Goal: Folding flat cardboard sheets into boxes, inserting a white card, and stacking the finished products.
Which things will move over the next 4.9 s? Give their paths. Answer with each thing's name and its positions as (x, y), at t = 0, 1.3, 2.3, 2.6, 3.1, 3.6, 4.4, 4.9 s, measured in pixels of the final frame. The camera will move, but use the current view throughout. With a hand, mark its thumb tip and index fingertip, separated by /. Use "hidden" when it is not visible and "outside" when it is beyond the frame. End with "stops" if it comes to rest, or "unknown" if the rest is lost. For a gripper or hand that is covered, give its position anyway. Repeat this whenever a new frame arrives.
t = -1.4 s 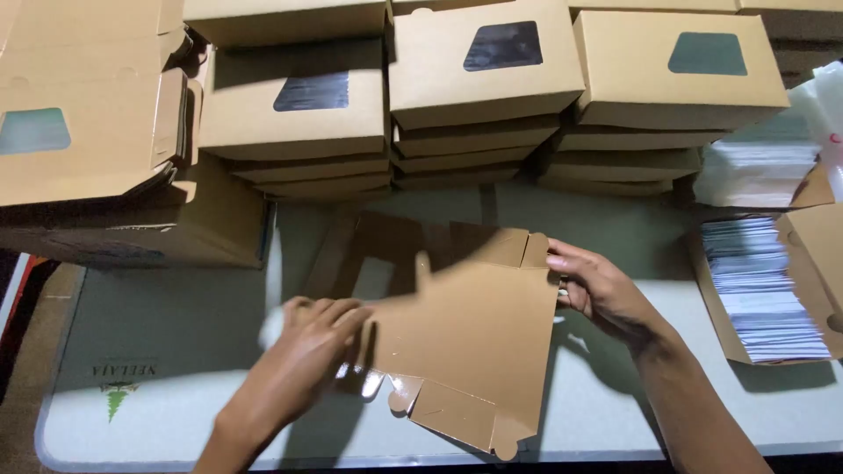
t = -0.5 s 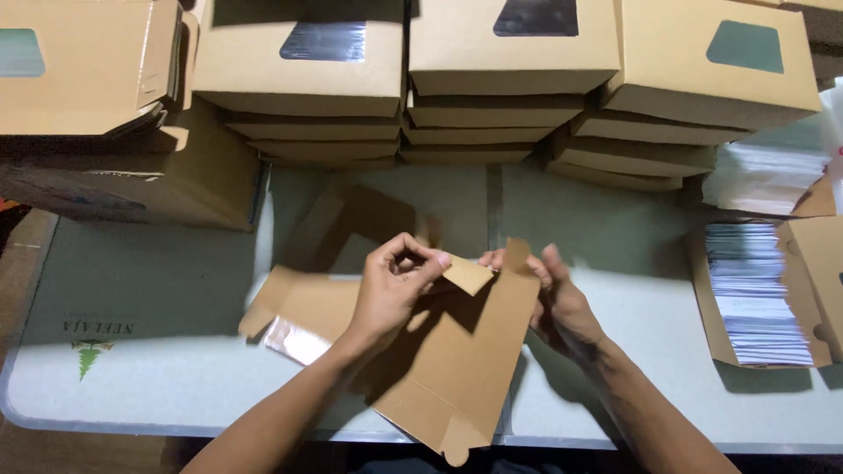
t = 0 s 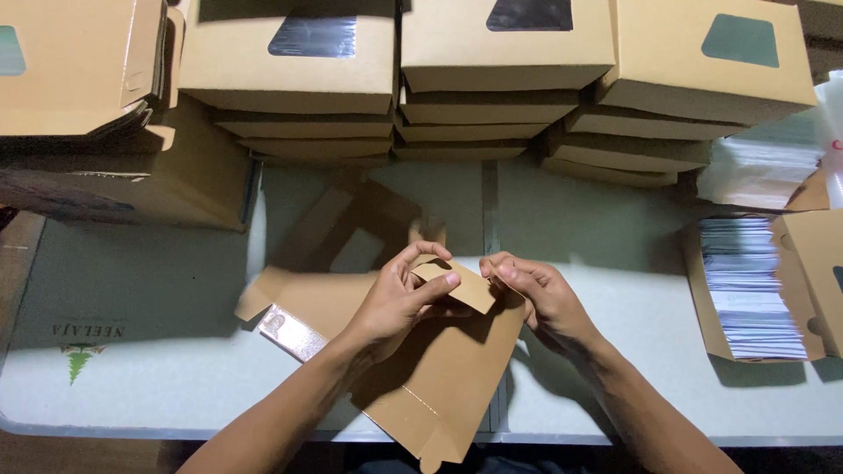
brown cardboard box blank with window: (399, 336) (391, 321) (394, 312) (396, 315) (393, 317) (392, 311) (411, 296) (398, 264)
left hand: (454, 277)/(448, 259) (459, 276)/(460, 264) (467, 284)/(462, 286) (467, 281)/(460, 286) (467, 281)/(462, 285) (479, 294)/(457, 217) (460, 408)/(481, 371) (455, 299)/(456, 292)
right hand: (504, 264)/(487, 285) (498, 287)/(503, 294) (506, 272)/(497, 290) (510, 274)/(500, 292) (507, 278)/(498, 290) (545, 248)/(486, 253) (533, 243)/(509, 260) (571, 293)/(530, 243)

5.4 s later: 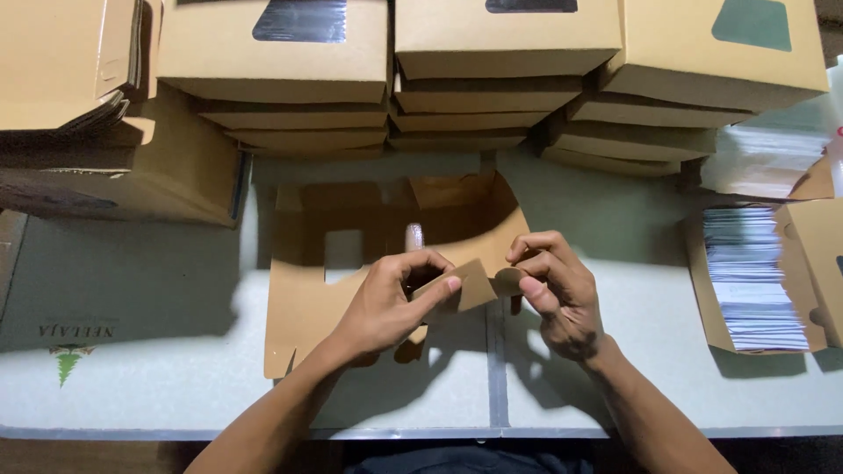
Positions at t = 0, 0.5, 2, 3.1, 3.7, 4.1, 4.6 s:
left hand: (455, 282)/(450, 285) (469, 295)/(463, 299) (464, 291)/(461, 292) (464, 287)/(467, 283) (464, 286)/(460, 287) (463, 289)/(456, 290) (478, 337)/(474, 327)
right hand: (528, 280)/(516, 287) (495, 310)/(523, 302) (489, 299)/(498, 235) (490, 290)/(493, 237) (482, 292)/(491, 238) (480, 292)/(489, 242) (573, 270)/(548, 202)

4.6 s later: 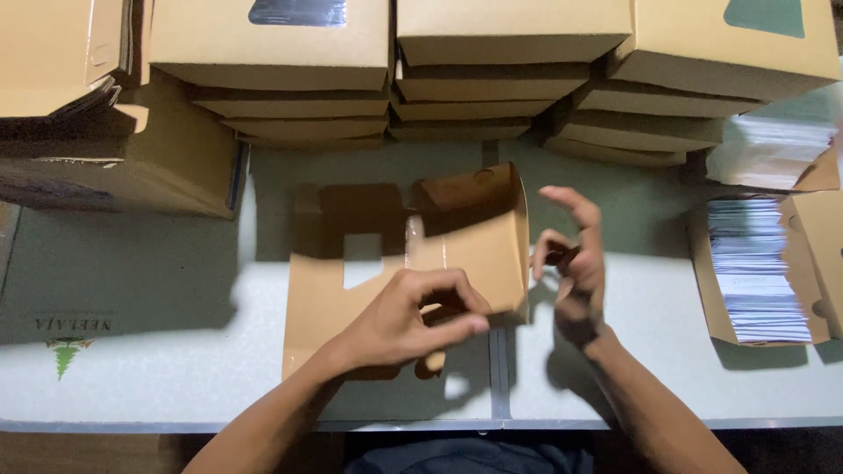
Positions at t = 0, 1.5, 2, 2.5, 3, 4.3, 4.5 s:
brown cardboard box blank with window: (408, 265) (413, 305) (411, 301) (405, 301) stops
left hand: (481, 331)/(476, 321) (469, 295)/(468, 318) (461, 284)/(473, 301) (463, 280)/(467, 300) (460, 276)/(461, 307) (473, 288)/(470, 311) (470, 279)/(466, 304)
right hand: (578, 263)/(552, 194) (505, 295)/(497, 269) (498, 305)/(492, 290) (497, 295)/(490, 289) (491, 309)/(488, 297) (498, 325)/(492, 302) (489, 318)/(480, 279)

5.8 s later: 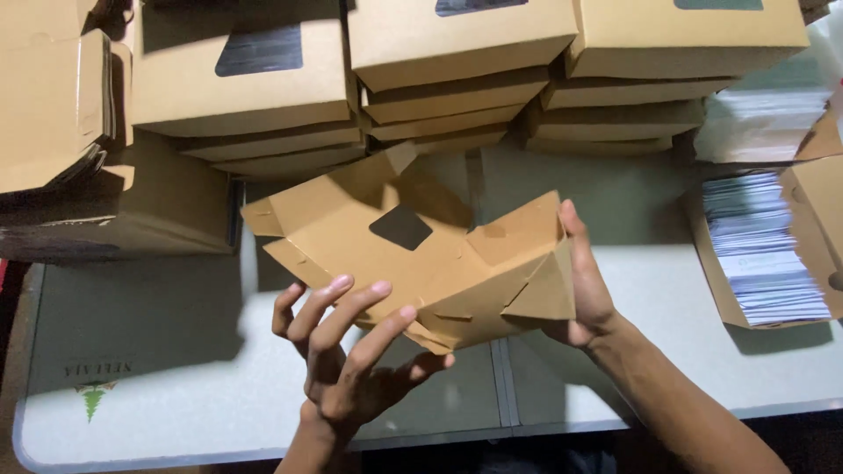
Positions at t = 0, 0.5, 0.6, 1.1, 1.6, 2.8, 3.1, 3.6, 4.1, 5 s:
brown cardboard box blank with window: (428, 259) (407, 306) (405, 304) (393, 284) (391, 278) (404, 275) (399, 279) (392, 281) (401, 289) (438, 319)
left hand: (455, 349)/(406, 312) (401, 330)/(390, 327) (399, 316)/(389, 316) (431, 332)/(385, 300) (418, 326)/(417, 314) (407, 336)/(418, 317) (422, 338)/(413, 316) (416, 339)/(400, 317) (427, 349)/(417, 329) (437, 354)/(393, 284)
right hand: (575, 209)/(499, 226) (513, 260)/(501, 239) (519, 265)/(501, 236) (453, 283)/(450, 291) (439, 289)/(435, 298) (442, 274)/(491, 285) (434, 291)/(477, 295) (433, 293)/(476, 300) (436, 308)/(472, 317) (469, 242)/(445, 236)

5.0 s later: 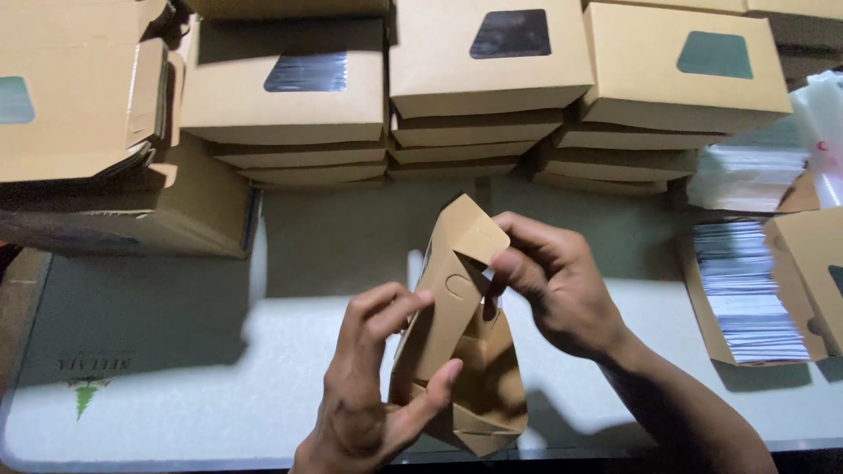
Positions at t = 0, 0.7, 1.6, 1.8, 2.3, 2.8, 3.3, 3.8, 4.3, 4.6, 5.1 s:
brown cardboard box blank with window: (457, 329) (452, 329) (453, 330) (451, 329) (450, 333) (447, 333) (429, 335) stops
left hand: (452, 364)/(419, 293) (419, 316)/(406, 287) (414, 317)/(409, 282) (413, 314)/(409, 283) (420, 316)/(412, 283) (433, 323)/(419, 289) (400, 304)/(388, 279) (420, 309)/(406, 277) (409, 313)/(403, 284) stops
right hand: (492, 259)/(466, 254) (471, 280)/(459, 276) (484, 280)/(498, 246) (487, 273)/(485, 246) (472, 289)/(468, 240) (465, 298)/(463, 250) (464, 295)/(467, 249) (456, 294)/(455, 257) stops

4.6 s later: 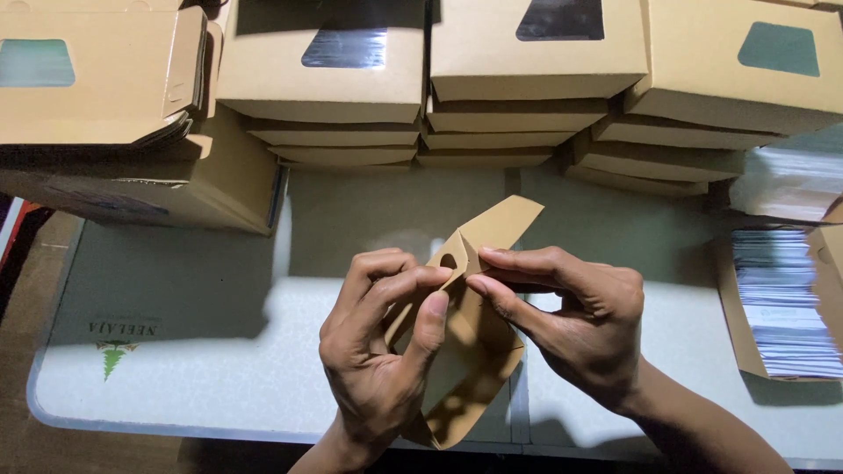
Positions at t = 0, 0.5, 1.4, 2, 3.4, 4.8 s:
brown cardboard box blank with window: (461, 325) (461, 326) (473, 326) (478, 329) (417, 305) (371, 308)
left hand: (441, 302)/(439, 273) (442, 297)/(442, 273) (472, 318)/(455, 283) (474, 314)/(461, 276) (376, 270)/(340, 274) (430, 299)/(425, 288)
right hand: (484, 287)/(488, 249) (485, 288)/(491, 252) (501, 291)/(496, 257) (500, 295)/(494, 260) (501, 254)/(495, 229) (474, 302)/(454, 276)

